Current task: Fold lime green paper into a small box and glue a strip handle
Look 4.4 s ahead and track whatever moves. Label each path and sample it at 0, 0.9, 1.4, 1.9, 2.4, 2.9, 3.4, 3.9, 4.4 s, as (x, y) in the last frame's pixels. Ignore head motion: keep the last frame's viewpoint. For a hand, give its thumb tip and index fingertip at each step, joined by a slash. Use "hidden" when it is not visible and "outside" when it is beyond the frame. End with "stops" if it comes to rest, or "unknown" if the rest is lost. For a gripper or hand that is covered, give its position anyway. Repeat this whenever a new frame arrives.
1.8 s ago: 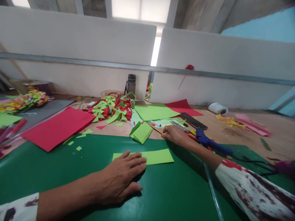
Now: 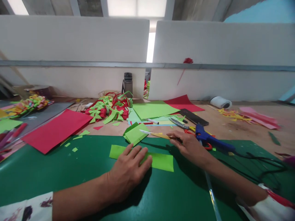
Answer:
yellow utility knife: (161, 136) (158, 142) (162, 145) (162, 151) (164, 146) (166, 145) (160, 150) (162, 155) (160, 154)
lime green paper strip: (142, 158) (124, 153) (122, 154) (121, 155) (122, 158) (122, 158) (121, 157) (123, 158) (125, 159)
left hand: (145, 168)/(152, 159) (125, 158)/(127, 163) (120, 149)/(123, 152) (122, 150)/(126, 151) (122, 154)/(125, 158) (122, 153)/(126, 158) (126, 167)/(132, 164) (124, 156)/(130, 156) (124, 154)/(132, 152)
right hand: (171, 140)/(165, 137) (167, 145)/(163, 145) (172, 146)/(166, 147) (173, 149)/(173, 151) (173, 146)/(170, 148) (172, 148)/(167, 145) (170, 148)/(167, 150) (171, 153)/(169, 157) (171, 154)/(164, 153)

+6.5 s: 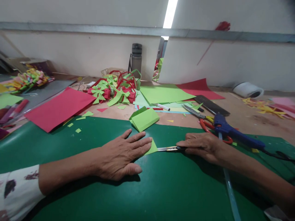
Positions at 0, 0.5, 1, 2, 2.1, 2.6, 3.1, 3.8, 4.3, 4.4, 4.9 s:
yellow utility knife: (171, 149) (170, 149) (171, 151) (176, 153) (174, 153) (172, 152) (172, 152) (167, 154) (156, 156) (154, 156) (158, 148)
lime green paper strip: (150, 147) (151, 147) (154, 149) (166, 148) (166, 148) (168, 144) (149, 148) (147, 147) (148, 144) (148, 144) (149, 141)
left hand: (144, 175)/(155, 145) (146, 182)/(155, 145) (150, 182)/(158, 146) (166, 178)/(170, 146) (165, 177)/(171, 146) (168, 168)/(172, 141) (128, 166)/(146, 151) (127, 163)/(145, 150) unknown
right hand: (185, 150)/(178, 152) (183, 151)/(179, 153) (184, 153)/(181, 157) (188, 156)/(180, 156) (188, 156)/(179, 156) (182, 155)/(175, 154) (183, 154)/(177, 154) (178, 157)/(173, 157) (168, 159)/(160, 157) (165, 159)/(157, 157) (168, 149)/(162, 148)

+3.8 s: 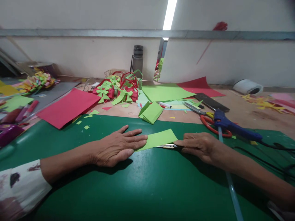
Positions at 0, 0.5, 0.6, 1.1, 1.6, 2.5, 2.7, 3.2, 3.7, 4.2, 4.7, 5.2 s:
yellow utility knife: (170, 146) (159, 148) (158, 148) (161, 142) (162, 139) (149, 143) (141, 144) (132, 148) (125, 159) (183, 108) (188, 108) (188, 108)
lime green paper strip: (152, 140) (153, 137) (153, 137) (154, 135) (149, 136) (148, 135) (148, 135) (146, 136) (148, 135) (150, 139) (155, 133) (156, 133)
right hand: (181, 149)/(176, 150) (172, 151)/(164, 150) (169, 150)/(161, 150) (172, 142)/(166, 142) (173, 141)/(168, 142) (164, 145)/(157, 146) (160, 147)/(152, 147) (152, 149)/(149, 150) (147, 155)/(143, 157) (188, 114)/(180, 111) (174, 135)/(176, 131) (175, 132)/(175, 130)

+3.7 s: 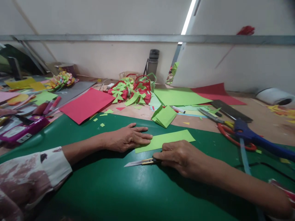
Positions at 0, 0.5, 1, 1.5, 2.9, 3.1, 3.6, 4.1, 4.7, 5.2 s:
yellow utility knife: (148, 161) (199, 116) (204, 119) stops
lime green paper strip: (162, 140) (164, 144) (168, 139) (169, 139) (177, 133) (174, 136) (176, 133) (174, 146) (166, 147) (167, 149)
left hand: (141, 148)/(155, 145) (141, 138)/(153, 136) (147, 133)/(151, 130) (156, 141)/(158, 131) (165, 137)/(161, 137) (162, 137)/(156, 138) (161, 135)/(162, 131) (153, 134)/(152, 138) (157, 153)/(155, 157) (155, 149)/(154, 155)
right hand: (160, 160)/(156, 162) (205, 122)/(195, 118) (188, 143)/(191, 139) (189, 139)/(189, 138) (198, 138)/(190, 138) (192, 141)/(194, 137) (199, 135)/(198, 145) (205, 146)/(195, 148) (194, 157)/(191, 163) (189, 153)/(190, 161)

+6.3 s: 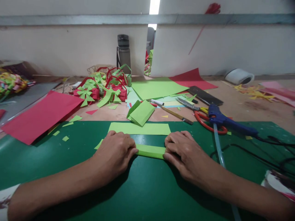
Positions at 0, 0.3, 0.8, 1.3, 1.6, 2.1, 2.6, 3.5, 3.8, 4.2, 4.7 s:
lime green paper strip: (145, 151) (145, 151) (144, 151) (144, 150) (143, 150) (143, 150) (143, 149) (146, 152) (150, 155) (155, 155) (142, 154)
left hand: (135, 147)/(132, 155) (134, 148)/(130, 154) (133, 147)/(129, 154) (133, 147)/(128, 153) (134, 146)/(128, 153) (134, 146)/(127, 153) (133, 153)/(147, 153) (132, 155)/(145, 158) (137, 155)/(150, 160) (147, 156)/(155, 157) (128, 154)/(126, 160)
right hand: (164, 151)/(171, 159) (164, 150)/(172, 158) (165, 149)/(173, 158) (165, 148)/(173, 157) (166, 149)/(172, 156) (165, 149)/(171, 156) (162, 158)/(145, 153) (195, 164)/(177, 162) (195, 150)/(176, 150) (166, 154)/(164, 158) (160, 154)/(163, 160)

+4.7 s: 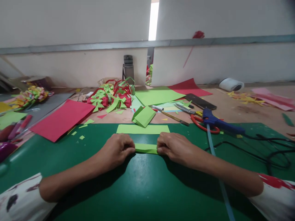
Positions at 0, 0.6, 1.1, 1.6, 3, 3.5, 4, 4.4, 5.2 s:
lime green paper strip: (146, 149) (141, 147) (141, 147) (141, 147) (145, 148) (143, 148) (148, 148) (145, 147) (153, 148)
left hand: (135, 149)/(133, 153) (125, 142)/(119, 149) (124, 144)/(119, 149) (124, 143)/(119, 149) (119, 148)/(141, 150) (104, 147)/(116, 145) (135, 168)/(137, 159) (136, 173)/(140, 157) (152, 188)/(152, 155)
right hand: (161, 149)/(163, 153) (159, 146)/(166, 152) (159, 146)/(165, 152) (159, 146)/(165, 152) (161, 147)/(164, 151) (161, 148)/(164, 151) (164, 146)/(152, 145) (164, 154)/(148, 153) (175, 157)/(158, 156)

